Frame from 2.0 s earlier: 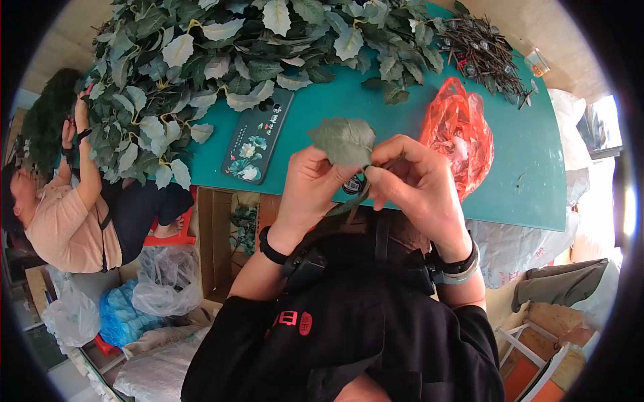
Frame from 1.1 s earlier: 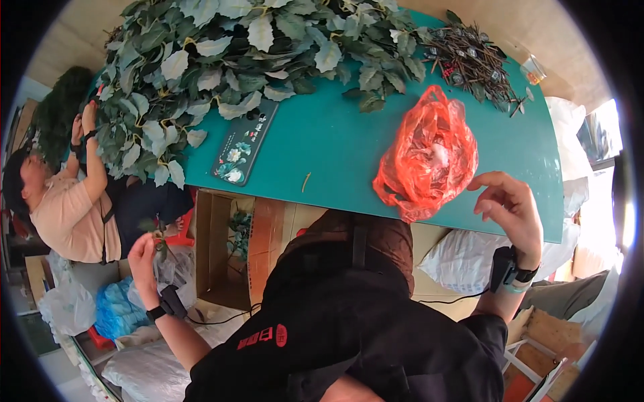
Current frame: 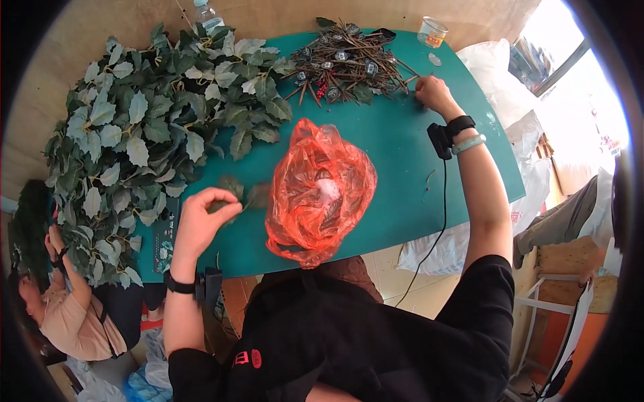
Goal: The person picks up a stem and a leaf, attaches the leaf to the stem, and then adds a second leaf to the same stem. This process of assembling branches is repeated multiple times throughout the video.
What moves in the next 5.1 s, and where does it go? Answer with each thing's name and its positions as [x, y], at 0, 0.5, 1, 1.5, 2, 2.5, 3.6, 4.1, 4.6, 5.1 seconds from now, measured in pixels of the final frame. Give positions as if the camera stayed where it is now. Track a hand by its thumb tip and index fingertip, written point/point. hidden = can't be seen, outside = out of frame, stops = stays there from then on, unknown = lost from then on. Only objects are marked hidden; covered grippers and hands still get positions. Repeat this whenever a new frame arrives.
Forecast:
brown tagged stem: [415, 88] [430, 100] [301, 196] [303, 234] [292, 246] [364, 210] [359, 209] [329, 246] [229, 289] [225, 275]
green three-leaf sprig: [240, 194] [227, 197] [227, 197] [227, 197] [227, 197] [227, 197] [229, 179] [231, 182] [225, 217] [215, 244]
left hand: [233, 201]/[234, 202] [212, 207]/[208, 191] [316, 215]/[320, 214] [307, 247]/[308, 238] [300, 258]/[300, 250] [220, 209]/[209, 214] [228, 184]/[219, 191] [226, 188]/[227, 191] [232, 229]/[225, 217] [232, 252]/[212, 237]
right hand: [420, 93]/[419, 88] [440, 131]/[439, 110] [335, 236]/[331, 172] [312, 231]/[305, 209] [313, 229]/[313, 227] [357, 190]/[364, 185] [354, 189]/[358, 189] [338, 221]/[339, 219] [240, 270]/[241, 270] [241, 260]/[240, 260]

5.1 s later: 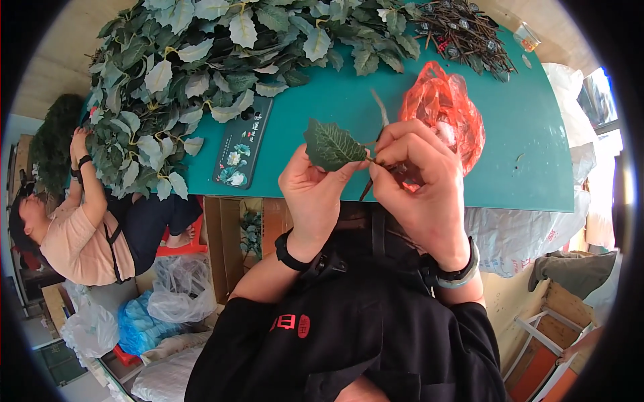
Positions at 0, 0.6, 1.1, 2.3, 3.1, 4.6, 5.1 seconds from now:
brown tagged stem: [371, 181] [367, 171] [364, 168] [348, 164] [155, 233] hidden hidden
green three-leaf sprig: [347, 146] [355, 149] [357, 156] [365, 150] [143, 220] hidden hidden
brown tagged stem: hidden hidden hidden hidden hidden [516, 65] [501, 74]
left hand: [358, 163]/[341, 138] [347, 170]/[333, 152] [337, 168]/[323, 145] [337, 169]/[336, 154] [154, 239]/[152, 233] outside outside
right hand: [379, 171]/[385, 168] [366, 174]/[376, 167] [363, 171]/[374, 167] [357, 161]/[365, 149] [494, 94]/[489, 81] [532, 75]/[530, 83] [533, 90]/[528, 99]

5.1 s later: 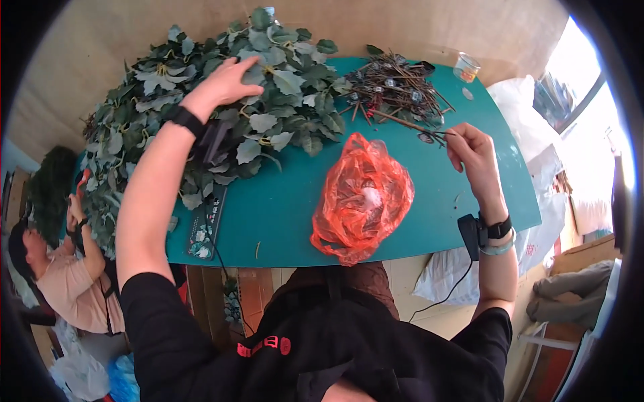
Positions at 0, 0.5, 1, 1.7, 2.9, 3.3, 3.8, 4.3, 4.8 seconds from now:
brown tagged stem: [415, 128] [388, 190] [358, 218] [351, 208] [404, 209] [406, 212] [399, 224] [309, 232] [284, 226]
green three-leaf sprig: hidden [244, 121] [244, 121] [244, 121] [239, 119] [193, 106] [270, 192] [281, 205] [280, 217]
left hand: [258, 90]/[255, 56] [348, 205]/[368, 175] [352, 230]/[353, 220] [347, 217]/[352, 208] [229, 109]/[225, 107] [182, 99]/[189, 91] [267, 204]/[273, 193] [278, 217]/[286, 210] [265, 221]/[275, 213]
right hand: [450, 131]/[447, 142] [412, 178]/[412, 188] [373, 226]/[372, 186] [373, 201]/[371, 194] [392, 199]/[396, 193] [385, 195]/[392, 191] [399, 211]/[402, 210] [312, 232]/[313, 229] [287, 224]/[288, 220]

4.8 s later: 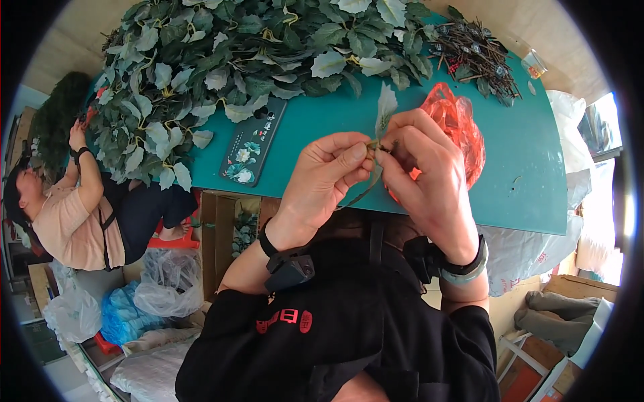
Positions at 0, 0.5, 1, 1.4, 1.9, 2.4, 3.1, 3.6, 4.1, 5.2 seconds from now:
brown tagged stem: [384, 156] [377, 161] [370, 161] [361, 159] [360, 173] [359, 178] [260, 183] [172, 246] hidden hidden
green three-leaf sprig: [378, 144] [367, 141] [365, 149] [355, 145] [363, 148] [346, 141] [218, 146] [188, 246] hidden hidden
brown tagged stem: hidden hidden hidden hidden hidden hidden hidden [514, 78] [478, 165] [468, 164]
left hand: [354, 146]/[364, 138] [348, 147]/[358, 143] [342, 154]/[348, 150] [343, 156]/[348, 148] [344, 156]/[347, 150] [333, 153]/[342, 153] [213, 172]/[217, 150] [150, 245]/[143, 237] [440, 165]/[454, 143] [450, 176]/[457, 179]
right hand: [387, 154]/[392, 150] [377, 156]/[382, 150] [367, 160]/[375, 156] [357, 158]/[366, 153] [367, 157]/[377, 152] [369, 183]/[366, 149] [504, 83]/[503, 64] [517, 87]/[523, 62] [484, 179]/[491, 128] [486, 161]/[486, 153]

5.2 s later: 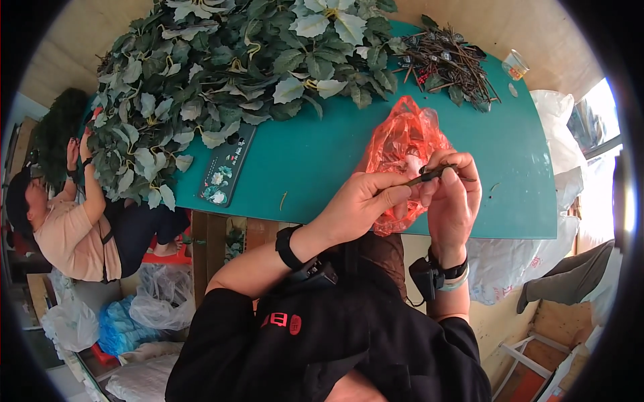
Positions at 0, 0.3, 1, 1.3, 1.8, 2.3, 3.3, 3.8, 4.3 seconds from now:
brown tagged stem: [425, 177] [437, 185] [442, 188] [441, 187] [445, 188] [370, 228] [370, 188] [359, 186] [346, 186]
green three-leaf sprig: [306, 88] [306, 88] [309, 85] [290, 89] [311, 125] [346, 143] [367, 187] [354, 189] [346, 185]
left hand: [407, 190]/[417, 192] [390, 162]/[399, 149] [302, 78]/[302, 73] [277, 108]/[276, 102] [300, 144]/[302, 138] [340, 165]/[337, 151] [343, 183]/[343, 158] [340, 188]/[344, 177] [328, 186]/[330, 176]
right hand: [443, 172]/[443, 163] [475, 174]/[473, 170] [431, 168]/[437, 164] [428, 165]/[434, 162] [439, 170]/[443, 167] [378, 209]/[383, 203] [364, 192]/[369, 180] [345, 193]/[353, 186] [338, 192]/[341, 183]

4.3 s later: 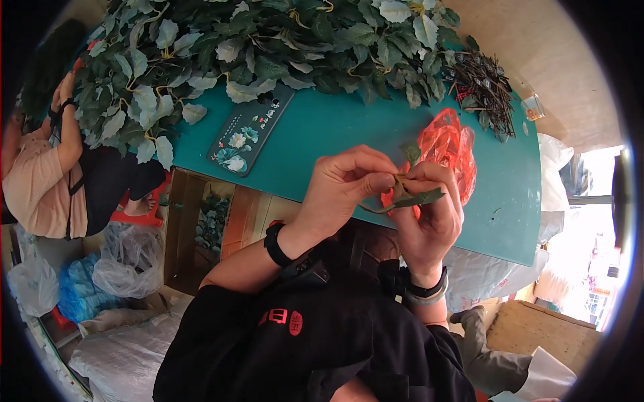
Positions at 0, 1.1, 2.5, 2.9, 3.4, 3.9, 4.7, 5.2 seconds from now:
brown tagged stem: [408, 187] [405, 187] [370, 168] [376, 167] [383, 186] [172, 222] hidden hidden
green three-leaf sprig: [406, 185] [405, 184] [389, 117] [393, 104] [414, 151] [186, 211] hidden hidden
brown tagged stem: hidden hidden hidden hidden hidden hidden [513, 139] [497, 190]
left hand: [389, 182]/[391, 172] [385, 182]/[389, 175] [369, 179]/[368, 165] [370, 178]/[376, 173] [373, 196]/[380, 192] [177, 226]/[178, 221] [230, 218]/[237, 209] [456, 220]/[466, 208]
right hand: [395, 190]/[405, 183] [397, 190]/[403, 184] [401, 181]/[425, 136] [414, 187]/[443, 139] [439, 181]/[452, 153] [501, 148]/[504, 136] [521, 156]/[521, 153] [489, 197]/[480, 195]

